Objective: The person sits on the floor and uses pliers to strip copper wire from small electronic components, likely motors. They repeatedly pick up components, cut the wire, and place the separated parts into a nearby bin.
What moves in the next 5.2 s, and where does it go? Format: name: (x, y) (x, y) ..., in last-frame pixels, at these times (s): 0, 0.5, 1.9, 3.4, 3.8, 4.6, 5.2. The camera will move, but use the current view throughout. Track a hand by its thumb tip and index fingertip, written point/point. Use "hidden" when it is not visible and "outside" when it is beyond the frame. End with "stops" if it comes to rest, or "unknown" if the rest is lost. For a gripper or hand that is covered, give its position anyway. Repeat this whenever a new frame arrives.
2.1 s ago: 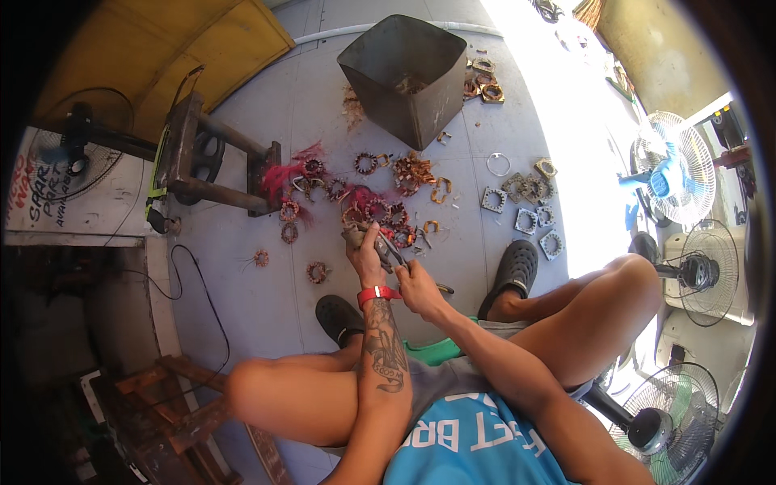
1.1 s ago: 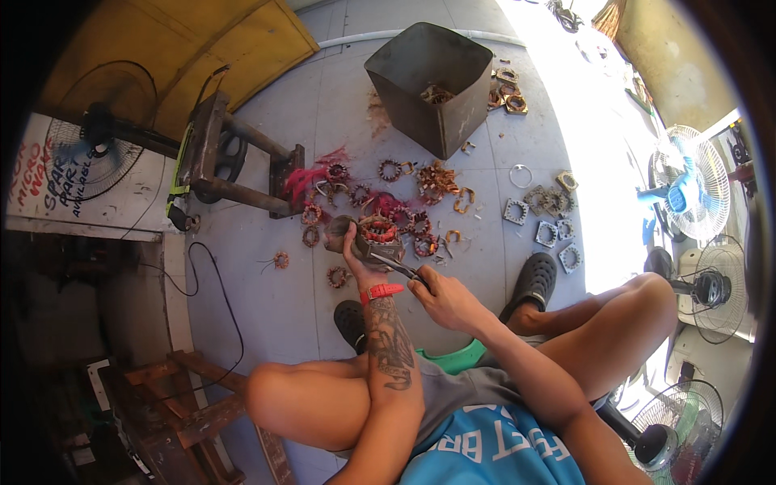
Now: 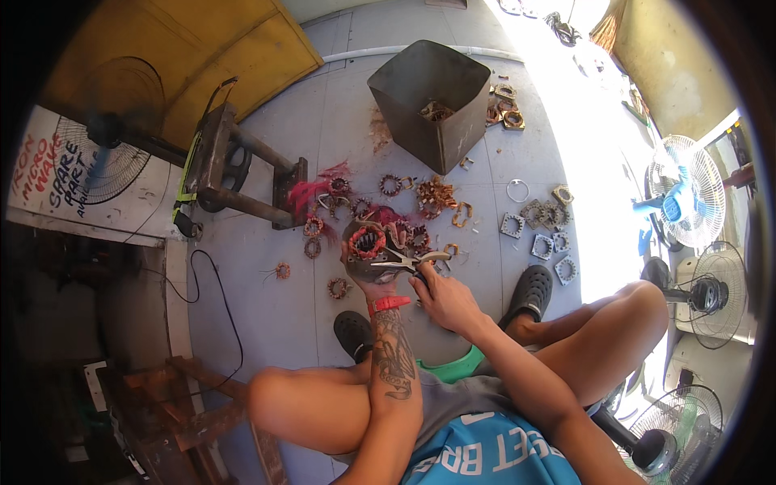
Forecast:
black-handled long-nose pliers: (407, 262) (412, 275) (409, 283) (419, 273) (413, 278) (402, 284) (408, 296)
square metal motor stator: (369, 247) (379, 246) (390, 267) (393, 266) (378, 263) (373, 259) (383, 274)
dirty brown rag: (360, 264) (346, 244) (361, 261) (358, 263) (342, 264) (347, 265) (346, 278)
left hand: (347, 245)/(368, 224) (351, 238)/(367, 228) (385, 252)/(380, 253) (375, 250)/(384, 248) (353, 252)/(365, 246) (351, 251)/(364, 243) (358, 265)/(373, 260)
right hand: (415, 282)/(426, 276) (422, 288)/(433, 288) (413, 294)/(422, 296) (425, 285)/(428, 278) (420, 286)/(418, 294) (414, 288)/(413, 309) (414, 295)/(413, 316)

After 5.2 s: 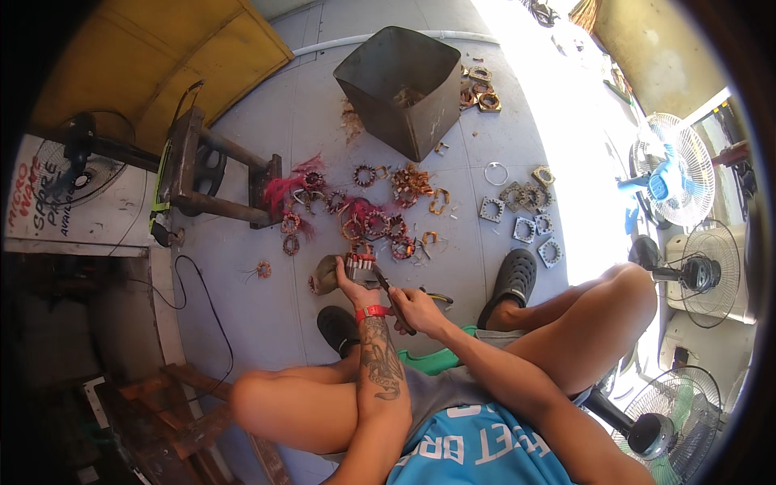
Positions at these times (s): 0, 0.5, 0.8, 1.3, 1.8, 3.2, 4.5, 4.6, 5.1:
black-handled long-nose pliers: (387, 289) (389, 266) (371, 279) (385, 280) (368, 262) (361, 263) (394, 267) (390, 244) (398, 254)
square metal motor stator: (361, 267) (339, 253) (350, 253) (372, 261) (350, 249) (348, 244) (374, 275) (363, 278) (384, 249)
dirty brown rag: (325, 274) (309, 255) (318, 262) (335, 243) (380, 236) (363, 222) (343, 265) (331, 274) (375, 247)
left hand: (336, 260)/(351, 253) (312, 251)/(324, 236) (325, 243)/(337, 235) (365, 243)/(374, 242) (336, 241)/(373, 223) (321, 248)/(346, 225) (364, 256)/(364, 252) (340, 264)/(348, 255) (380, 246)/(398, 242)
right hand: (393, 287)/(393, 308) (394, 283)/(409, 286) (387, 308)/(390, 276) (387, 300)/(396, 274) (404, 289)/(385, 258) (403, 295)/(383, 261) (394, 289)/(403, 265) (397, 271)/(402, 247) (402, 273)/(411, 262)

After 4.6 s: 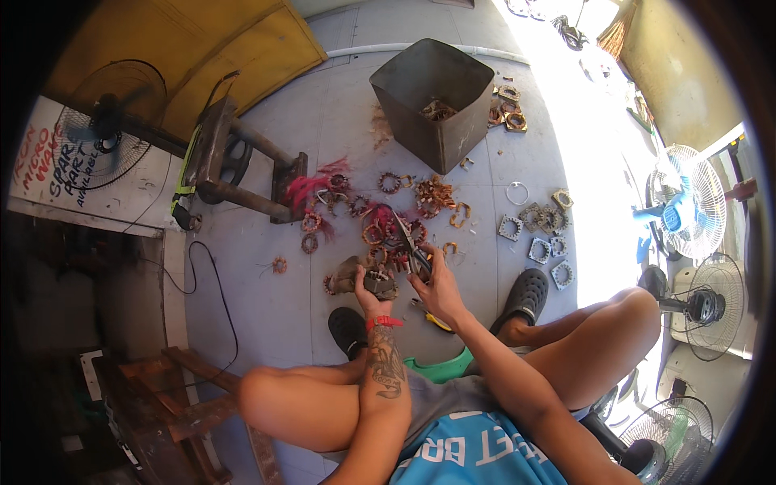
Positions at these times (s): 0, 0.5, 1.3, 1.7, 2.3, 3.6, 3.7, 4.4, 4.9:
black-handled long-nose pliers: (415, 251) (415, 263) (549, 195) (453, 250) (454, 237) stops
square metal motor stator: (380, 283) (403, 256) (553, 212) (557, 218) stops
dirty brown rag: (348, 275) (394, 254) (341, 236) (395, 217) (392, 212) (344, 284) (343, 278) (402, 252) (404, 226)
dark copper coil ring: hidden hidden hidden (416, 229) (416, 229) (416, 229) (416, 229) (408, 209) (402, 197)
left hand: (358, 267)/(366, 259) (399, 253)/(416, 251) (347, 230)/(339, 237) (399, 228)/(384, 216) (383, 222)/(379, 200) (362, 270)/(358, 273) (360, 268)/(358, 272) (411, 265)/(387, 252) (425, 252)/(396, 231)
right hand: (414, 278)/(421, 256) (418, 282)/(428, 272) (549, 208)/(561, 213) (479, 278)/(482, 268) (475, 276)/(479, 265) (413, 204)/(415, 186) (422, 222)/(419, 201) (438, 220)/(433, 209) (427, 234)/(429, 234)

